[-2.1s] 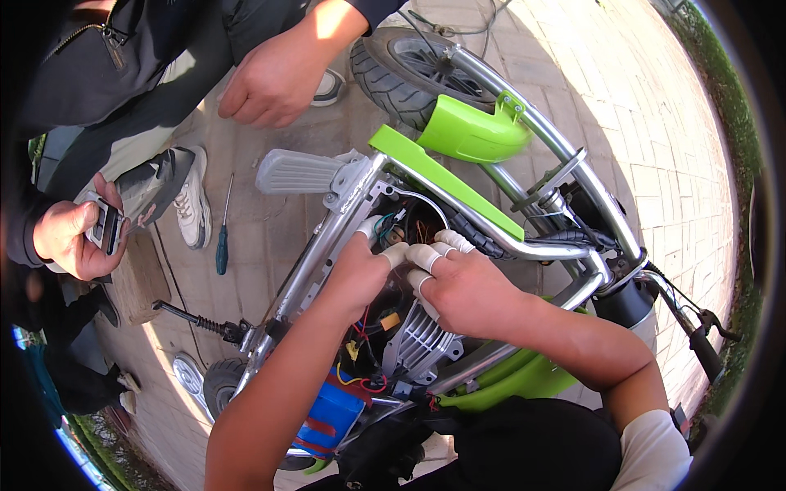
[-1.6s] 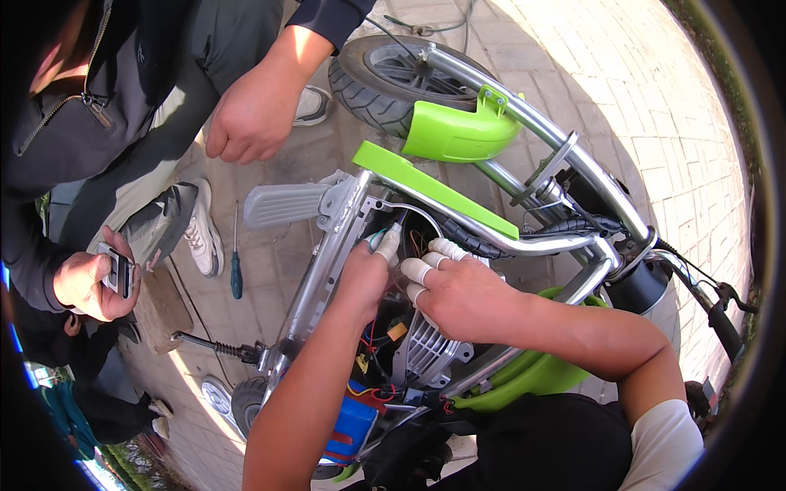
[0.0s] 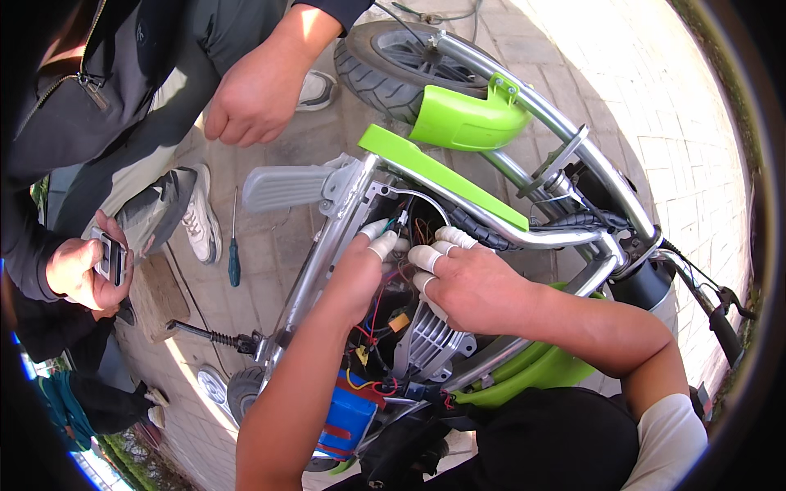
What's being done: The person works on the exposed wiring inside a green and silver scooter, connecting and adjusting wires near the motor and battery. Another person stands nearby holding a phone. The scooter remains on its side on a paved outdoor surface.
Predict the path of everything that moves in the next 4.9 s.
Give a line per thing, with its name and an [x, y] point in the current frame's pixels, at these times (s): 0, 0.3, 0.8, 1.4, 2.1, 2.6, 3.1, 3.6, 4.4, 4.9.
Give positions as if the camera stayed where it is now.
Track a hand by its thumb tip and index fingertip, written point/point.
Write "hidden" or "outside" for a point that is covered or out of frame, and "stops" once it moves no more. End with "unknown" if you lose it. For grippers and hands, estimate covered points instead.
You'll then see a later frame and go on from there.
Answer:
bundle of multicolored wires: [408, 231] [406, 231] [408, 230] [409, 230] [407, 229] [410, 231] [413, 231] [414, 230] [415, 230] [402, 247]
left hand: [388, 233]/[401, 231] [397, 233]/[396, 228] [392, 228]/[394, 224] [396, 233]/[386, 219] [397, 235]/[401, 222] [406, 223]/[405, 218] [400, 227]/[397, 222] [401, 228]/[400, 226] [397, 207]/[406, 219] [407, 222]/[414, 214]
right hand: [436, 302]/[425, 284] [437, 302]/[428, 284] [435, 299]/[431, 287] [435, 297]/[432, 287] [438, 302]/[428, 284] [438, 303]/[429, 285] [440, 303]/[431, 286] [433, 298]/[430, 287] [434, 298]/[433, 288] [416, 275]/[419, 260]

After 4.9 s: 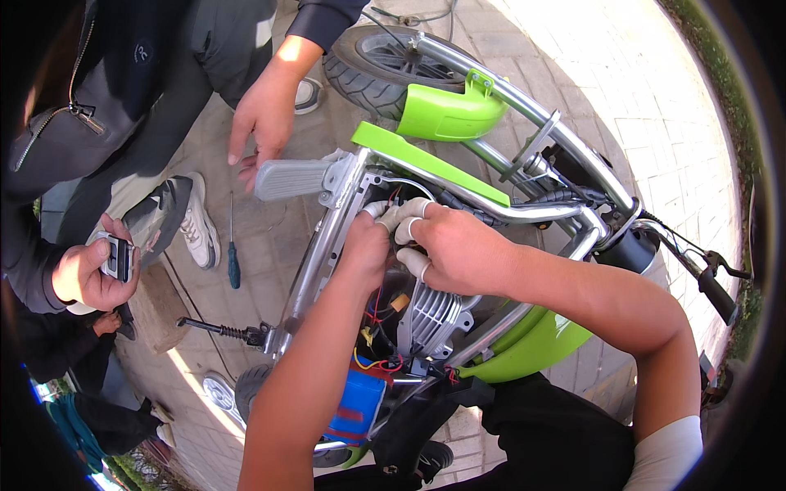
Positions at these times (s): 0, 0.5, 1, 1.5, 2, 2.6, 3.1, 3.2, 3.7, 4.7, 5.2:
bundle of multicolored wires: [394, 233] [389, 230] [408, 227] [424, 227] [423, 229] [415, 227] [427, 225] [429, 222] [414, 229] [400, 237] [400, 239]
left hand: [398, 211]/[403, 204] [395, 207]/[396, 196] [403, 204]/[404, 194] [409, 206]/[412, 193] [416, 203]/[426, 198] [411, 208]/[421, 199] [406, 206]/[416, 197] [405, 205]/[412, 196] [396, 210]/[406, 196] [398, 226]/[394, 195] [393, 215]/[398, 192]
right hand: [410, 255]/[412, 242] [396, 211]/[399, 210] [399, 191]/[411, 193] [413, 185]/[417, 195] [416, 185]/[422, 190] [405, 179]/[413, 191] [430, 184]/[425, 179] [432, 186]/[427, 176] [450, 231]/[439, 218] [426, 232]/[402, 219] [429, 237]/[418, 227]

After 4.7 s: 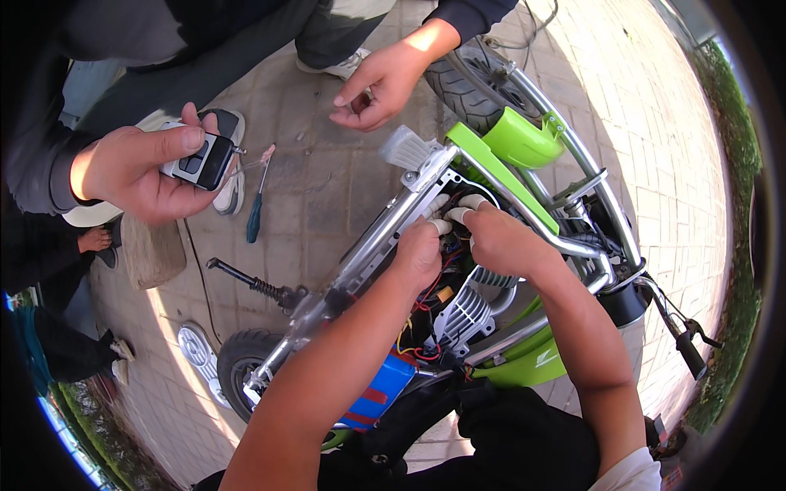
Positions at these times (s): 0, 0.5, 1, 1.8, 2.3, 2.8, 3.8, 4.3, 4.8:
left hand: [449, 225]/[448, 196] [446, 214]/[452, 194] [444, 208]/[449, 194] [445, 212]/[442, 192] [443, 203]/[441, 182] [445, 207]/[446, 186] [434, 294]/[434, 271] [420, 302]/[412, 290] [419, 302]/[412, 290]
right hand: [477, 238]/[455, 220] [480, 243]/[470, 231] [517, 235]/[498, 216] [479, 276]/[473, 259] [480, 294]/[483, 267] [489, 304]/[492, 279] [467, 288]/[461, 277] [446, 294]/[444, 289] [450, 299]/[440, 289]

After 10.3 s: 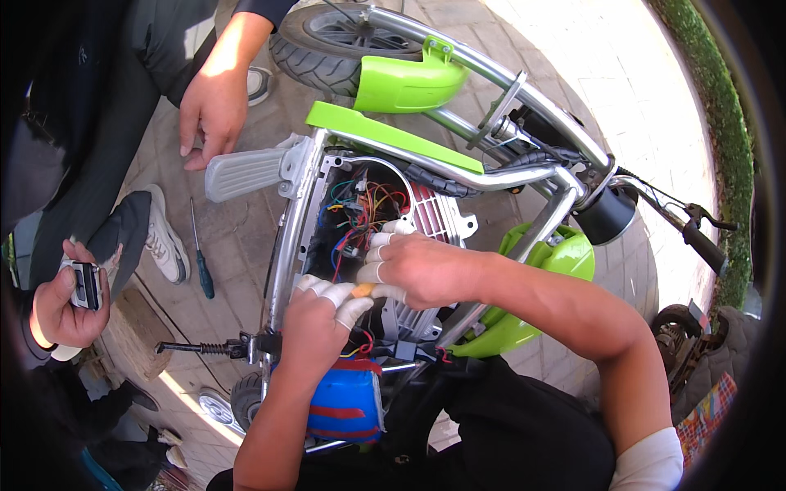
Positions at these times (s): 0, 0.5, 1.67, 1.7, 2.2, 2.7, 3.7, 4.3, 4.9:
left hand: [364, 305]/[353, 289] [368, 307]/[355, 288] [362, 302]/[352, 280] [360, 300]/[350, 277] [341, 236]/[341, 196] [363, 237]/[360, 220] [377, 247]/[382, 223] [364, 221]/[336, 202] [366, 221]/[366, 199]
right hand: [399, 291]/[381, 284] [401, 293]/[385, 285] [405, 285]/[368, 265] [405, 284]/[368, 261] [415, 301]/[403, 277] [428, 299]/[416, 275] [426, 234]/[423, 217] [408, 214]/[404, 198] [388, 210]/[367, 193]

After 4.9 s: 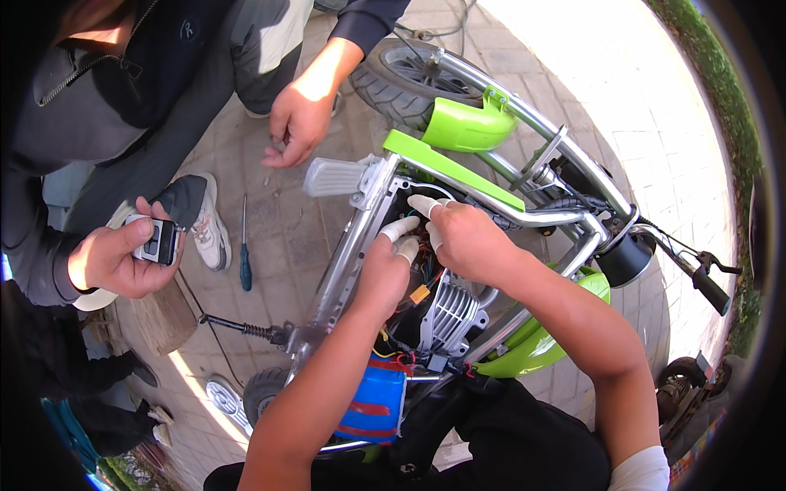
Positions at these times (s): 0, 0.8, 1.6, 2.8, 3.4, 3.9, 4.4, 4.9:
left hand: [415, 242]/[416, 222] [406, 213]/[400, 202] [415, 196]/[423, 195] [424, 193]/[430, 198] stops
right hand: [438, 233]/[421, 216] [447, 277]/[428, 246] [434, 246]/[431, 203] [437, 215]/[451, 224] [442, 217]/[452, 223] [442, 216]/[453, 224] [445, 219]/[450, 223] [440, 218]/[445, 221]

